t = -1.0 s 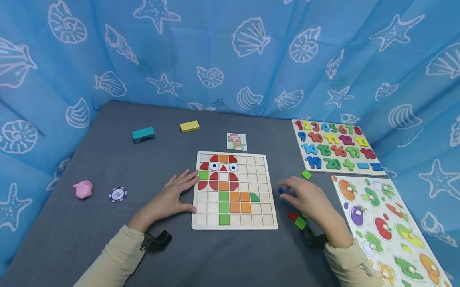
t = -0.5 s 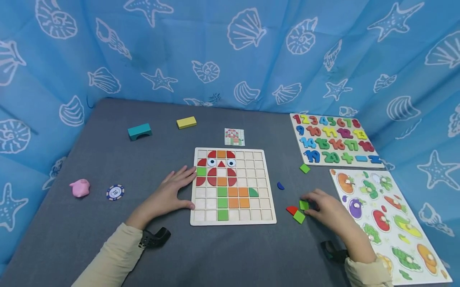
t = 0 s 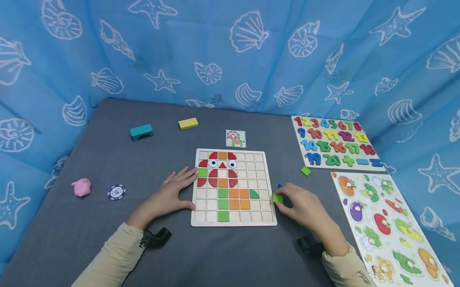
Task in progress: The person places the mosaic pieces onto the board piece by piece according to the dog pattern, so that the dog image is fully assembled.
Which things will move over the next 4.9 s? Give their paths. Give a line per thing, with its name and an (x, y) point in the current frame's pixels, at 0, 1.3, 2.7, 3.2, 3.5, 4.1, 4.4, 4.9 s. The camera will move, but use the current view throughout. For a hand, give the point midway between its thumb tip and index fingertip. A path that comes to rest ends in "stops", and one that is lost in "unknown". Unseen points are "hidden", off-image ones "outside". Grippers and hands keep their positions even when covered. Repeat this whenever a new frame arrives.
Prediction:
light green square tile: (277, 198) (256, 205) stops
light green square tile: hidden (300, 218) (257, 216) stops
red quarter-circle tile: (292, 212) (292, 212) (292, 212) (292, 212) (292, 212) (285, 204) (285, 205) (252, 169)
right hand: (280, 200) (304, 223) (272, 204) (300, 195) (299, 212) (284, 205) (285, 206) (253, 172)

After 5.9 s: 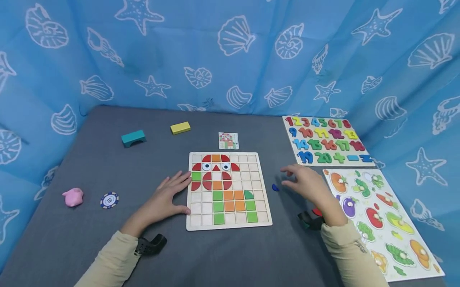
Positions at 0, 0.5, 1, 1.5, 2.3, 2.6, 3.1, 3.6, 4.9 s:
light green square tile: (298, 169) (298, 169) (298, 169) (299, 173) (237, 175) stops
red quarter-circle tile: (317, 211) (317, 211) (317, 211) (317, 211) (317, 211) (317, 211) (315, 209) (314, 208) (237, 183)
right hand: (285, 178) (319, 212) (306, 181) (299, 173) (237, 177) (240, 177) (300, 195) (314, 210) (240, 187)

